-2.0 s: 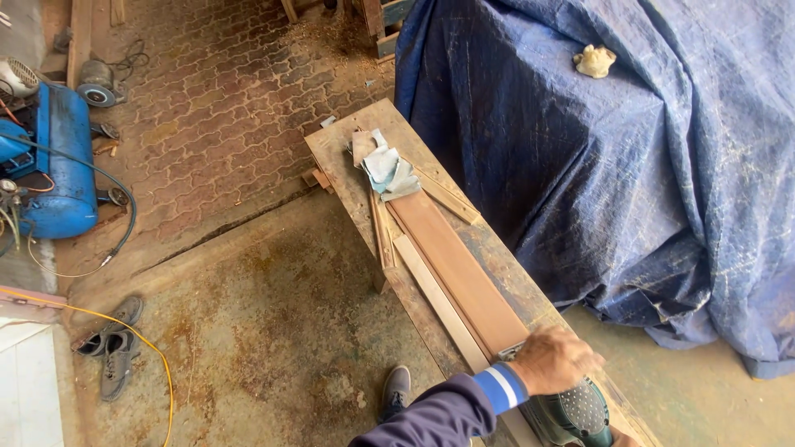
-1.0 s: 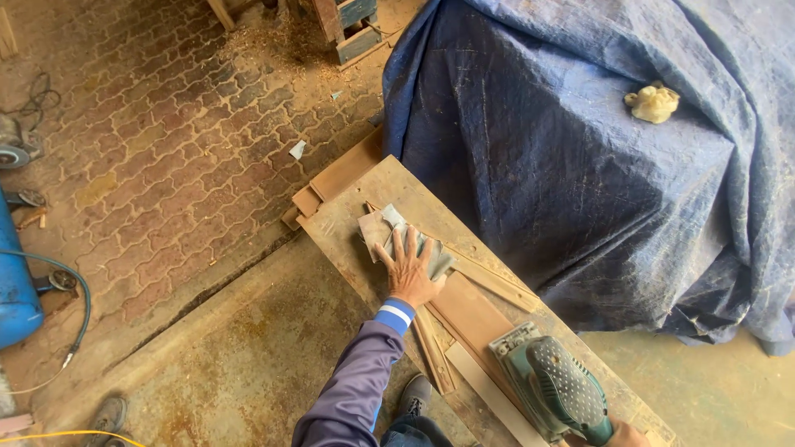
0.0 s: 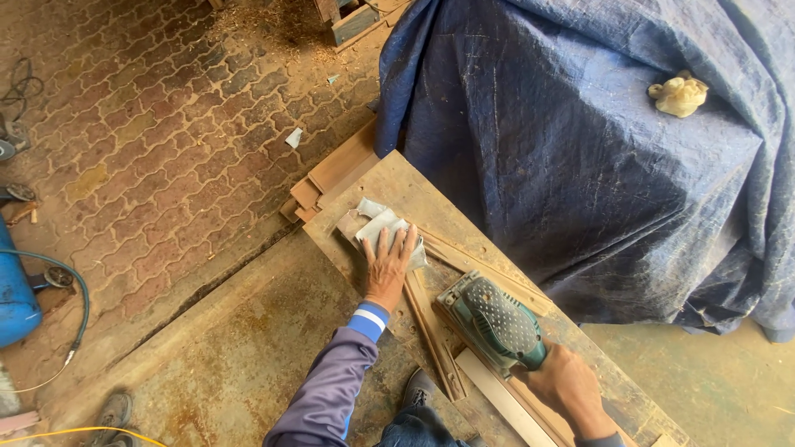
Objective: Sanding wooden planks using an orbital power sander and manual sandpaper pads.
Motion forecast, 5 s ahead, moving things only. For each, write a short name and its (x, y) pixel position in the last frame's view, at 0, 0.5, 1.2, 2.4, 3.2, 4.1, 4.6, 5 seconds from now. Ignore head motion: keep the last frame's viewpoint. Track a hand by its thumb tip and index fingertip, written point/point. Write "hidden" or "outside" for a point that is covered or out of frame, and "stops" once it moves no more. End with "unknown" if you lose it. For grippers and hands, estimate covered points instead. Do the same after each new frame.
green orbital power sander: (493, 323) (479, 314) outside outside (564, 429) (490, 321) (625, 442) outside
pale blue folded sandpaper sheets: (386, 232) (382, 244) (372, 244) stops
left hand: (395, 264)/(413, 229) (392, 283)/(409, 231) outside/(647, 441) outside (592, 400)/(571, 398) (507, 277)/(491, 287) (676, 417)/(644, 414) outside
right hand: (513, 372)/(527, 356) (499, 361)/(511, 339) outside outside outside/(592, 443) (503, 358)/(527, 343) outside outside

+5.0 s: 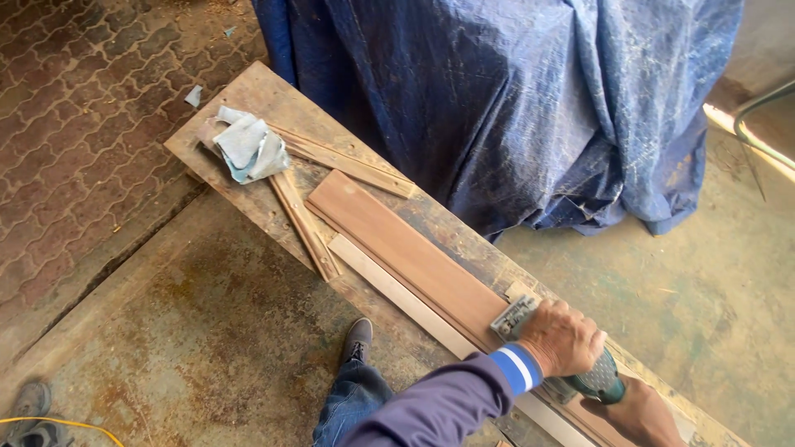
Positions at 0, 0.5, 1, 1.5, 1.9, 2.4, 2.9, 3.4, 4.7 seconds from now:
green orbital power sander: (574, 360) (567, 362) (466, 295) (357, 215) (326, 189) (324, 198) (408, 283) (568, 400) outside
left hand: (600, 332)/(579, 335) (590, 333)/(574, 336) (475, 256)/(464, 265) (360, 168)/(353, 183) (324, 143)/(322, 154) (325, 162)/(321, 171) (417, 244)/(407, 250) (593, 369)/(573, 369) (708, 441)/(686, 433)
right hand: (585, 401)/(603, 394) (576, 400)/(595, 392) (478, 333)/(496, 323) (375, 249)/(397, 237) (339, 223)/(366, 210) (346, 233)/(368, 226) (438, 319)/(443, 316) (577, 436)/(588, 415) outside

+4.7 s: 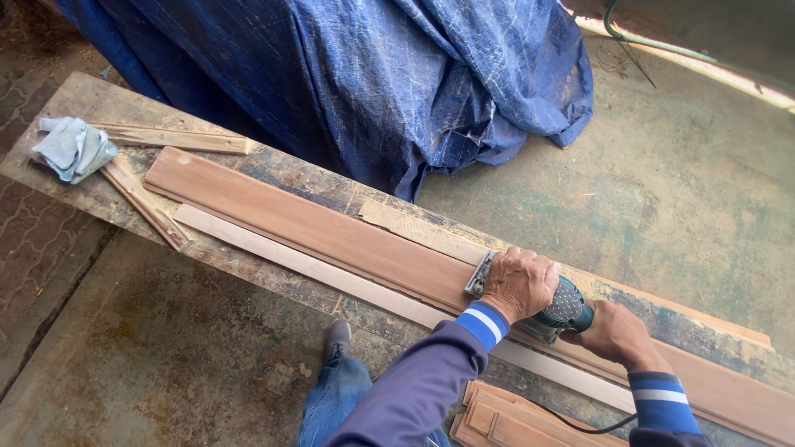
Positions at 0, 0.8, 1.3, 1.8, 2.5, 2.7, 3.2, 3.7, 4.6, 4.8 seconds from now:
green orbital power sander: (547, 304) (457, 259) (395, 238) (368, 232) (457, 269) (481, 279) (447, 284) (397, 265) (296, 226) (280, 215)
left hand: (555, 267)/(544, 271) (464, 215)/(449, 227) (394, 192)/(384, 208) (366, 185)/(360, 203) (452, 220)/(445, 237) (475, 231)/(466, 248) (443, 238)/(436, 251) (392, 221)/(389, 233) (289, 177)/(288, 191) (271, 169)/(272, 183)
right hand: (563, 337)/(577, 320) (480, 291)/(490, 273) (417, 268)/(432, 254) (394, 261)/(407, 247) (481, 300)/(495, 287) (503, 313)/(517, 302) (467, 312)/(480, 297) (416, 295)/(432, 276) (319, 254)/(336, 234) (302, 245)/(323, 227)

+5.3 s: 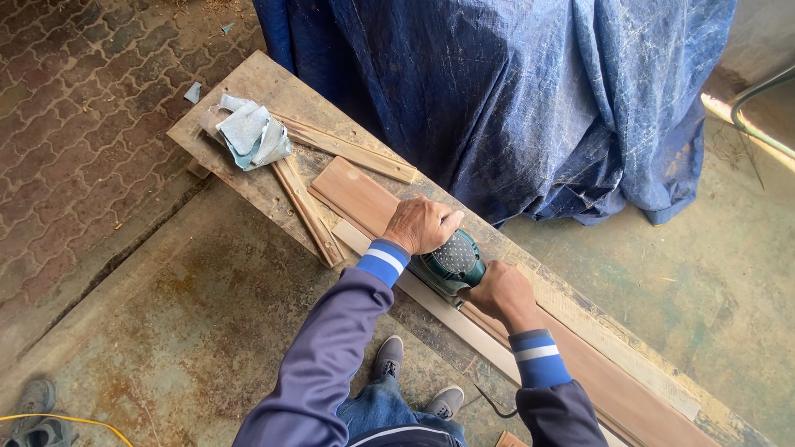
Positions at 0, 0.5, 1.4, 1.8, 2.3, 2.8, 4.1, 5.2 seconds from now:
green orbital power sander: (446, 258) (477, 292) (639, 405) (683, 431) (689, 429) (674, 416) (598, 362) (494, 290)
left hand: (460, 213)/(446, 222) (493, 245)/(479, 251) (667, 367)/(642, 371) (725, 403)/(693, 407) (731, 406)/(699, 411) (712, 389)/(681, 391) (621, 324)/(596, 329) (505, 240)/(489, 251)
right hand: (461, 296)/(484, 285) (493, 328)/(510, 310) (647, 438)/(660, 425) outside/(701, 441) outside/(697, 438) outside/(687, 429) (611, 394)/(618, 376) (508, 320)/(526, 306)

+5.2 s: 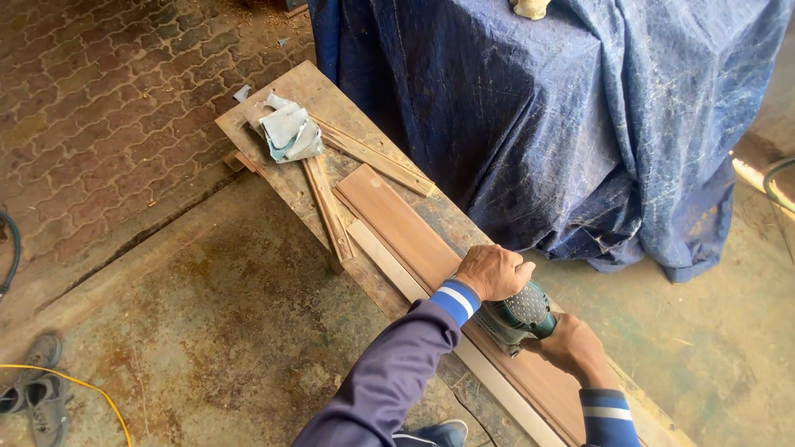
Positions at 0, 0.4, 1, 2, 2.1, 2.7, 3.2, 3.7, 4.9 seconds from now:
green orbital power sander: (513, 310) (486, 284) (459, 238) (380, 175) (378, 174) (388, 183) (460, 245) (494, 279) (377, 177)
left hand: (530, 262)/(513, 271) (501, 234)/(486, 245) (470, 190)/(456, 202) (391, 132)/(385, 150) (387, 134)/(380, 152) (406, 148)/(397, 158) (481, 205)/(466, 215) (513, 228)/(499, 240) (389, 135)/(379, 153)
right hand: (523, 343)/(542, 332) (497, 316)/(516, 303) (469, 271)/(489, 261) (392, 206)/(408, 195) (389, 205)/(405, 193) (413, 220)/(418, 220) (469, 285)/(485, 280) (496, 315)/(515, 314) (382, 208)/(405, 210)

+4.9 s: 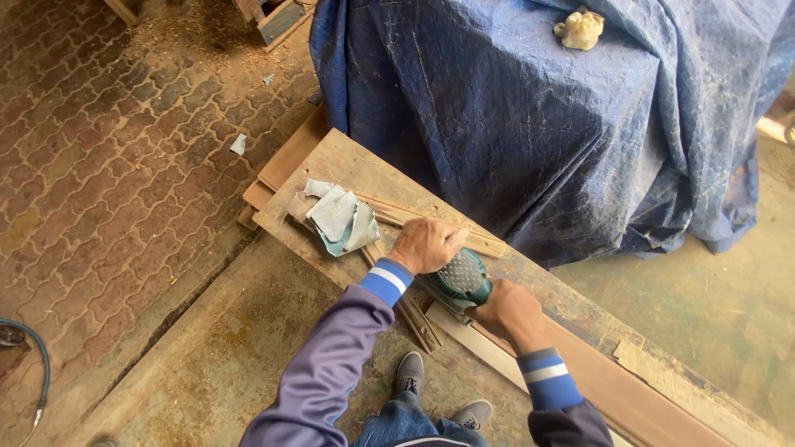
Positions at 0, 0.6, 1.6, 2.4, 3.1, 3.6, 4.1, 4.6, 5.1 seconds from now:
green orbital power sander: (452, 276) (429, 269) outside outside outside outside outside outside outside
left hand: (461, 231)/(448, 247) (448, 231)/(437, 236) outside/(670, 441) outside outside outside outside outside outside
right hand: (466, 312)/(488, 303) (460, 307)/(471, 301) outside outside outside outside outside outside outside

